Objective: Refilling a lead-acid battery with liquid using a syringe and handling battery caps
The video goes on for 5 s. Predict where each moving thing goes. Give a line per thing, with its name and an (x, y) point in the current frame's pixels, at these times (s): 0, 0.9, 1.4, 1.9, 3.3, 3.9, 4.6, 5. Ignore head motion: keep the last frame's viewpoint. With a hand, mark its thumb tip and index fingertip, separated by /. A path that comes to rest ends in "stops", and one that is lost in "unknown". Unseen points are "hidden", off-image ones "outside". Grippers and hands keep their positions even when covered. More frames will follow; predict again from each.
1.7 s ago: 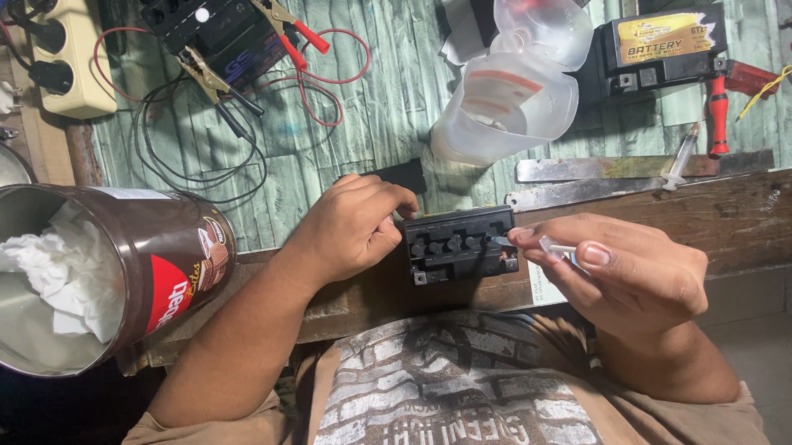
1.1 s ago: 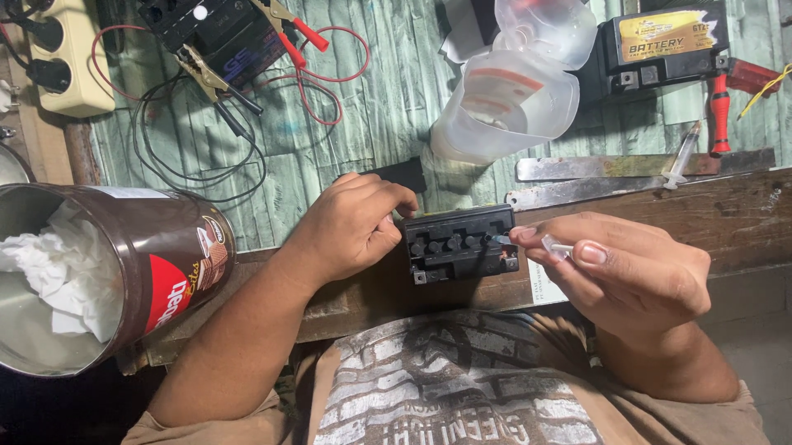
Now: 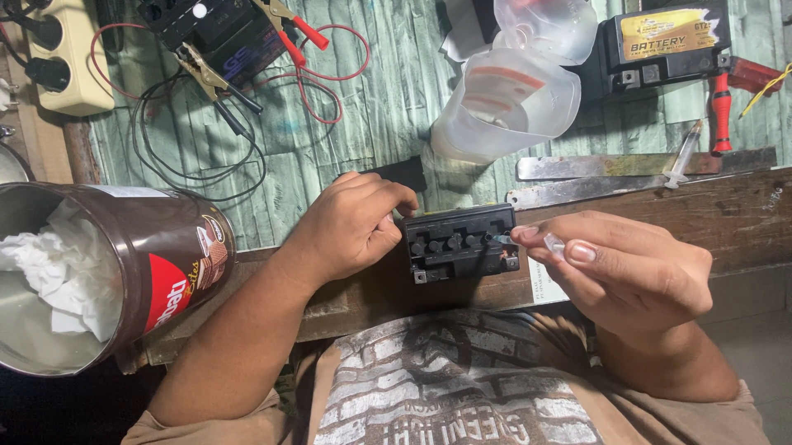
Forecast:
thin clear syringe with needle: (541, 242) (541, 241) (555, 241) (575, 238) (676, 150) (660, 157) stops
left hand: (385, 218)/(409, 208) (385, 219)/(409, 209) (383, 219)/(409, 209) (384, 218)/(409, 209) (339, 226)/(334, 224) (478, 245)/(484, 246) (483, 248)/(481, 249) (486, 278)/(492, 246)
right hand: (544, 252)/(574, 247) (542, 254)/(577, 249) (559, 249)/(598, 249) (584, 241)/(649, 235) (713, 128)/(726, 112) (705, 133)/(718, 122) stops

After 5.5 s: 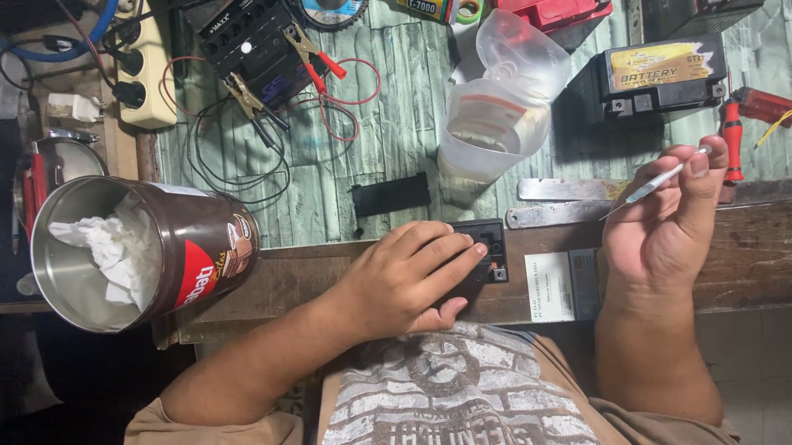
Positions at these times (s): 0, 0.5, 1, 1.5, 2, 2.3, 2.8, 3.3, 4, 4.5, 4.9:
thin clear syringe with needle: (660, 180) (660, 178) (716, 165) (535, 58) (522, 62) (512, 68) (502, 66) (502, 69) (503, 67) stops
left hand: (460, 293)/(477, 250) (459, 297)/(477, 252) (400, 234)/(419, 197) (495, 82)/(505, 29) (499, 98)/(516, 23) (511, 99)/(508, 27) (509, 88)/(505, 30) (501, 87)/(495, 49) (507, 79)/(492, 66) (508, 86)/(492, 68) (509, 87)/(490, 71)
right hand: (700, 158)/(716, 147) (700, 157)/(716, 146) outside (520, 72)/(566, 29) (506, 83)/(524, 57) (509, 75)/(522, 58) (501, 71)/(505, 66) (507, 65)/(516, 68) (508, 58)/(518, 59) (511, 55)/(524, 56) (519, 55)/(534, 58)

